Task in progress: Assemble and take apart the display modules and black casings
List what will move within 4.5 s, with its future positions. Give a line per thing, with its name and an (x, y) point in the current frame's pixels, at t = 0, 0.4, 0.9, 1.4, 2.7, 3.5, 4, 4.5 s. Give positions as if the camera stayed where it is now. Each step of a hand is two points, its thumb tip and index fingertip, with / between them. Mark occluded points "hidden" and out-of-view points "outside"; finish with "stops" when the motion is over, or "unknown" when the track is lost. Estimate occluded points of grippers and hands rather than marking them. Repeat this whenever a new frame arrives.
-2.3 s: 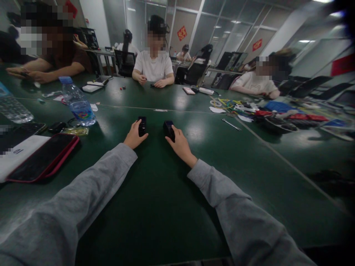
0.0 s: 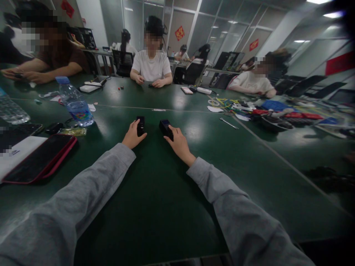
hollow black casing: (166, 129) (166, 130) (165, 130) (165, 129) (179, 127) stops
left hand: (146, 134)/(140, 120) (146, 134)/(140, 120) (147, 134)/(140, 119) (147, 134)/(140, 120) (147, 134)/(140, 120) (162, 146)/(165, 141) (161, 146)/(163, 141) (161, 146)/(161, 138)
right hand: (166, 136)/(169, 126) (166, 136)/(169, 126) (166, 137)/(168, 126) (166, 137)/(168, 126) (180, 132)/(183, 123) (167, 136)/(169, 124) stops

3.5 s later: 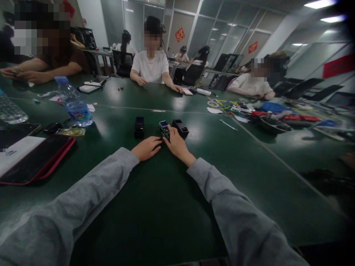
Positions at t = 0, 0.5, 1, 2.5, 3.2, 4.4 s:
left hand: (161, 148)/(164, 142) (160, 147)/(162, 142) (160, 147)/(161, 139) (154, 131)/(160, 135) (161, 142)/(162, 141) (141, 127)/(139, 117)
right hand: (166, 137)/(168, 125) (164, 139)/(166, 127) (166, 138)/(168, 126) (162, 139)/(164, 128) (165, 137)/(167, 129) (181, 129)/(186, 122)

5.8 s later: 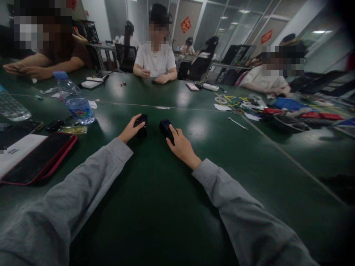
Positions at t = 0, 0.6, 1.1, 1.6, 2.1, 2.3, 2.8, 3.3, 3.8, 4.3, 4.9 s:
black casing with display inside: (142, 125) (150, 153) (150, 168) stops
hollow black casing: (166, 130) (167, 131) (160, 132) (158, 132) (157, 131) (160, 127) (174, 125) (174, 128) (173, 125) (173, 125) (207, 125)
left hand: (144, 124)/(142, 115) (150, 134)/(149, 138) (155, 129)/(153, 124) (155, 128)/(153, 122) (147, 125)/(149, 120) (148, 125)/(150, 121) (148, 127)/(152, 123) (148, 128)/(152, 124) (148, 129)/(152, 124) (148, 128)/(151, 122) (149, 129)/(152, 125)
right hand: (168, 139)/(170, 125) (170, 140)/(171, 127) (161, 142)/(162, 129) (157, 143)/(160, 128) (156, 140)/(159, 125) (160, 137)/(167, 119) (173, 132)/(179, 120) (174, 132)/(179, 121) (171, 138)/(164, 130) (171, 139)/(166, 132) (208, 132)/(210, 123)

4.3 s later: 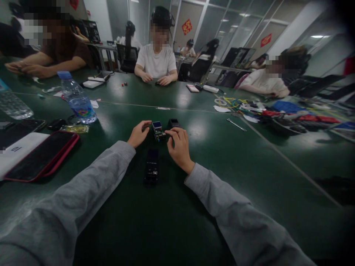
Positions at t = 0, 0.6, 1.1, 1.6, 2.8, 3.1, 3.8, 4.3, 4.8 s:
black casing with display inside: (151, 166) (151, 166) (151, 166) (151, 166) (212, 126) (217, 125) stops
hollow black casing: (174, 125) (206, 126) (242, 141) (244, 141) (244, 141) (241, 140) (185, 128) (178, 130) (170, 128)
left hand: (149, 128)/(152, 122) (150, 129)/(153, 125) (150, 130)/(154, 126) (150, 129)/(155, 126) (150, 130)/(155, 126) (156, 131)/(156, 123) (157, 133)/(157, 123) (150, 128)/(153, 123) (156, 137)/(155, 124)
right hand: (172, 139)/(166, 132) (208, 133)/(210, 124) (238, 144)/(247, 136) (165, 172)/(140, 166) (217, 125)/(225, 118) (238, 140)/(254, 132) (187, 134)/(191, 123) (177, 136)/(182, 126) (171, 132)/(175, 123)

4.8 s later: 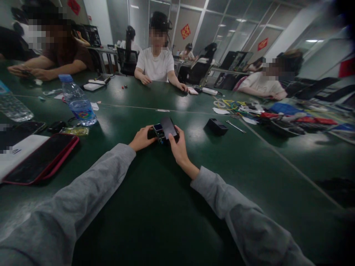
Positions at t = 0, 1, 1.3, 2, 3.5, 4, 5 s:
hollow black casing: (169, 130) (172, 126) (160, 129) (153, 136) (174, 123) (166, 127) (153, 133)
display module circuit board: (159, 133) (152, 132) (150, 133) hidden (150, 134) (151, 135) hidden
left hand: (156, 139)/(155, 126) (148, 126)/(158, 127) (143, 119)/(160, 126) (142, 120)/(161, 127) stops
right hand: (171, 134)/(175, 125) (171, 135)/(178, 124) (162, 138)/(168, 125) (153, 146)/(155, 132) (175, 132)/(183, 119) (168, 136)/(173, 123) (156, 142)/(159, 127)

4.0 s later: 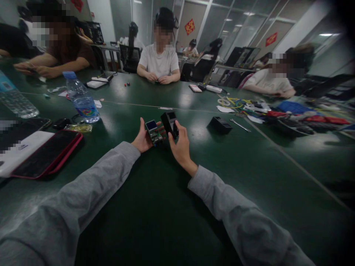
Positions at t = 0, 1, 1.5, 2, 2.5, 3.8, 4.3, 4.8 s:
hollow black casing: (170, 125) (156, 130) (155, 133) (162, 134) (159, 135) (170, 127) (177, 130) (174, 132)
display module circuit board: (154, 133) hidden hidden hidden hidden (160, 134) stops
right hand: (171, 134)/(176, 121) (159, 140)/(162, 125) (154, 144)/(156, 128) (160, 143)/(163, 126) (160, 145)/(160, 131) (170, 135)/(175, 125) (178, 135)/(181, 127) (175, 138)/(177, 128)

